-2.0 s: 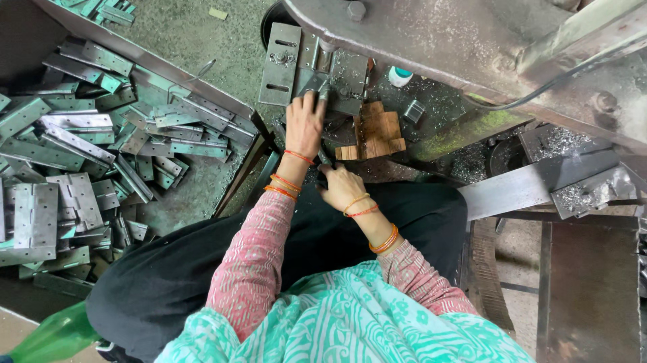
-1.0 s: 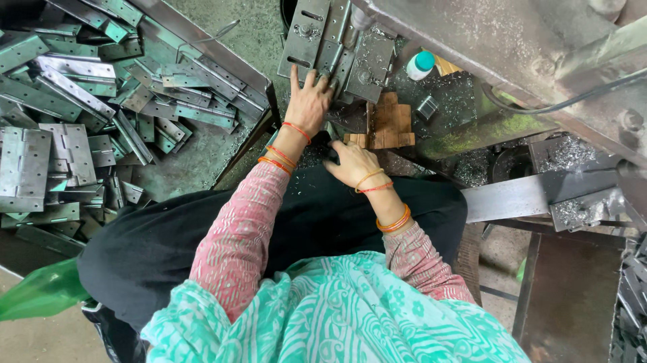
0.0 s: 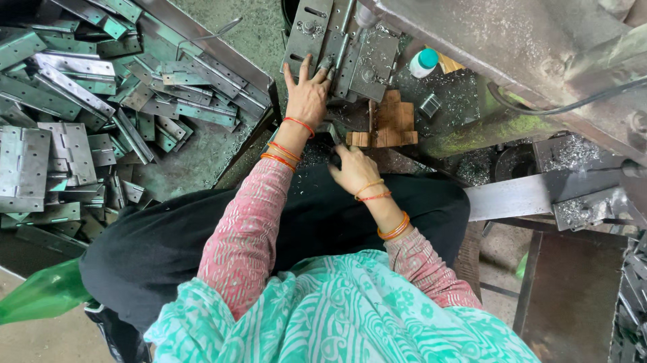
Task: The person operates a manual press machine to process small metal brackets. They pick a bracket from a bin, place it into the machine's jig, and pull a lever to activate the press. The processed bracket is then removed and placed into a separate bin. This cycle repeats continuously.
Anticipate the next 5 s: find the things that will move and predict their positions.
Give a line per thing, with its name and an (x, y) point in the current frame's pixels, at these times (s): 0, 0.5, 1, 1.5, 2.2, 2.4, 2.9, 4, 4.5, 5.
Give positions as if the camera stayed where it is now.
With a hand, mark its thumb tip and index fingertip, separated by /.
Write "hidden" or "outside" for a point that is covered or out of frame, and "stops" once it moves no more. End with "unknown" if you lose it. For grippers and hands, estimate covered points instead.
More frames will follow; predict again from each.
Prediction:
steel hinge bracket: (342, 54) (339, 53) (339, 42) (342, 35) (346, 32) (349, 34) (346, 26) (329, 59) (329, 77) (336, 98)
left hand: (322, 90)/(329, 72) (325, 88)/(329, 65) (326, 71)/(325, 58) (327, 70)/(327, 59) (330, 67)/(335, 46) (328, 72)/(337, 52) (332, 60)/(335, 42) (315, 98)/(315, 83) (315, 110)/(318, 94) (307, 94)/(304, 82)
right hand: (331, 168)/(336, 151) (328, 181)/(329, 165) (329, 167)/(334, 150) (328, 165)/(332, 147) (329, 160)/(333, 145) (332, 164)/(337, 150) (330, 174)/(333, 155) (324, 175)/(329, 157) (325, 168)/(331, 153) (358, 111)/(358, 104)

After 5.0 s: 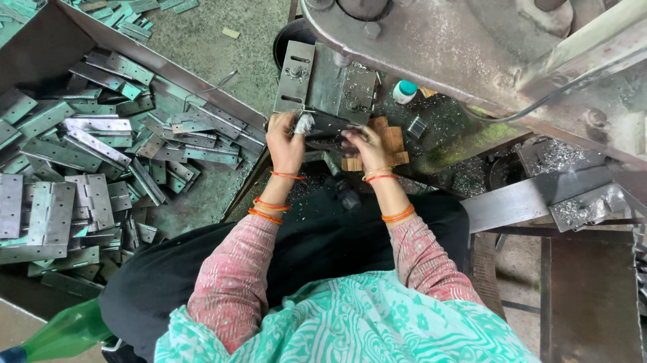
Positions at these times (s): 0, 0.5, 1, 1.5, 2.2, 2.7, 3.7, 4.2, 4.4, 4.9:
bent metal lever with black grip: (334, 171) (334, 171) (322, 159) (330, 169) (327, 170) (327, 162) (330, 171) (326, 171) (329, 175) (315, 175)
steel hinge bracket: (328, 125) (324, 99) (318, 95) (325, 93) (322, 78) (321, 78) (325, 66) (325, 60) (329, 56) (322, 61)
left hand: (300, 124)/(296, 114) (294, 103)/(288, 76) (315, 127)/(315, 109) (310, 131)/(317, 112) (313, 105)/(312, 95) (312, 110)/(311, 99) (316, 99)/(315, 88) (316, 92)/(315, 85) (316, 90)/(316, 78) (224, 167)/(207, 156)
right hand: (349, 135)/(349, 129) (337, 124)/(336, 115) (323, 178)/(325, 157) (328, 202)/(329, 182) (326, 198)/(328, 181) (328, 193)/(329, 175) (327, 205)/(326, 187) (324, 202)/(326, 184) (327, 208)/(325, 193) (320, 195)/(322, 179)

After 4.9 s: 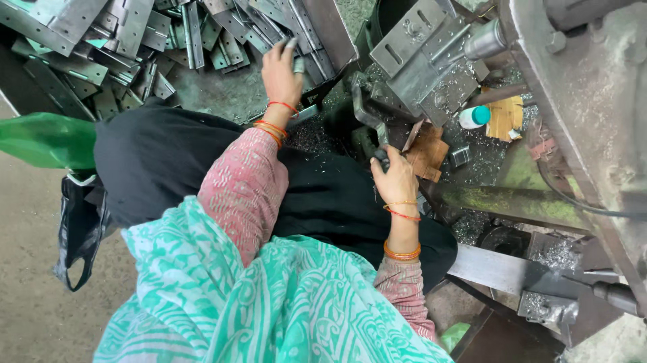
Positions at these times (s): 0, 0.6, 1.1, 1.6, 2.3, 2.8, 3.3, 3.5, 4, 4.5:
bent metal lever with black grip: (382, 137) (393, 128) (398, 126) (401, 130) (399, 127) (382, 143) (378, 143) (381, 139) (380, 142) (391, 131)
steel hinge bracket: (253, 38) (281, 33) (305, 35) (443, 78) (442, 68) (448, 64) (454, 45) (457, 39) (456, 40) (463, 37)
left hand: (299, 62)/(293, 38) (292, 52)/(252, 29) (307, 53)/(273, 26) (420, 77)/(422, 42) (403, 97)/(415, 78) (409, 82)/(419, 70) (420, 65)/(431, 50) (420, 65)/(430, 52) (424, 57)/(436, 42) (422, 62)/(434, 51)
right hand: (375, 159)/(386, 145) (378, 151)/(389, 139) (379, 149)/(393, 136) (381, 156)/(396, 141) (380, 150)/(396, 139) (355, 172)/(366, 156) (358, 168)/(370, 152) (360, 167)/(371, 150) (362, 165)/(372, 151) (375, 153)/(386, 141)

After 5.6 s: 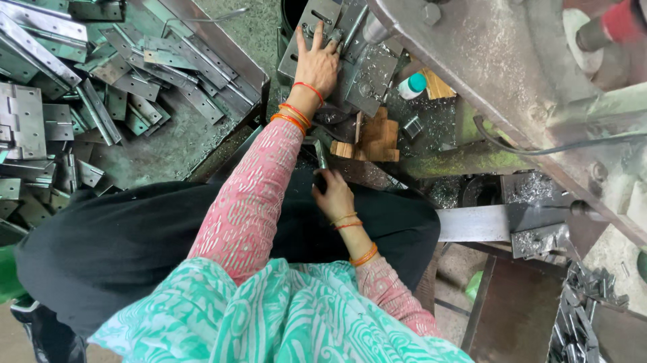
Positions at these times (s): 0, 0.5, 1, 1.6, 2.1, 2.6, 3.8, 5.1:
bent metal lever with black grip: (320, 156) (321, 151) (323, 141) (317, 150) (316, 141) (319, 148) (329, 158) (318, 149)
steel hinge bracket: (354, 34) (353, 28) (348, 32) (354, 19) (326, 72) (330, 93) (331, 73) (342, 48)
left hand: (332, 64)/(335, 49) (334, 53)/(338, 35) (333, 56)/(336, 41) (334, 45)/(336, 30) (305, 113)/(308, 99) (321, 103)/(325, 85) (319, 103)/(321, 81) (323, 73)/(326, 56)
right hand: (311, 188)/(316, 173) (313, 181)/(318, 163) (318, 174)/(324, 157) (307, 182)/(311, 163) (310, 172)/(317, 157) (313, 165)/(322, 151) (323, 143)/(333, 119) (310, 183)/(315, 161)

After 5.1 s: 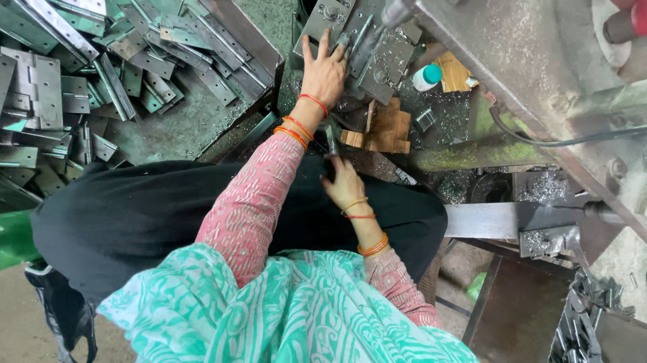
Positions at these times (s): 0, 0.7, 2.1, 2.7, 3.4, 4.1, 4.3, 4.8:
bent metal lever with black grip: (332, 143) (333, 137) (326, 152) (324, 138) (351, 124) (330, 136) stops
steel hinge bracket: (217, 85) (217, 85) (217, 85) (217, 85) (223, 73) (213, 105) (216, 101) (372, 76)
left hand: (341, 66)/(344, 49) (343, 64)/(347, 46) (342, 57)/(345, 36) (220, 95)/(191, 81) (213, 102)/(188, 71) (190, 105)/(162, 91) (190, 110)/(169, 91) (340, 116)/(340, 94)
right hand: (322, 177)/(328, 155) (326, 170)/(331, 152) (317, 185)/(320, 167) (320, 166)/(325, 149) (335, 155)/(343, 139) (316, 163)/(324, 151) (316, 165)/(326, 152) (316, 174)/(326, 158)

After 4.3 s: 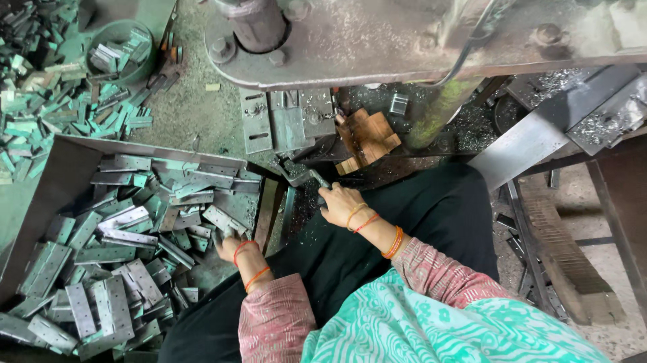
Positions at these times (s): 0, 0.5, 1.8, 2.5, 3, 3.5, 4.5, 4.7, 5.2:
bent metal lever with black grip: (319, 180) (316, 182) (318, 184) (317, 191) (322, 189) (327, 192) (322, 185) (319, 184) (310, 192)
steel hinge bracket: (224, 222) (279, 142) (280, 117) (283, 120) (283, 109) (279, 99) (286, 134) (282, 147) (279, 156)
left hand: (227, 231)/(209, 228) (309, 165)/(296, 151) (288, 144)/(282, 130) (291, 136)/(288, 124) (287, 135)/(285, 119) (286, 119)/(283, 105) (287, 161)/(285, 141) (285, 162)/(282, 148) (274, 150)/(275, 144)
right hand: (323, 211)/(325, 195) (326, 218)/(327, 200) (327, 213)/(329, 194) (326, 218)/(326, 200) (332, 217)/(330, 202) (336, 226)/(332, 212) (327, 213)/(328, 197) (320, 206)/(322, 181) (315, 144)/(318, 131)

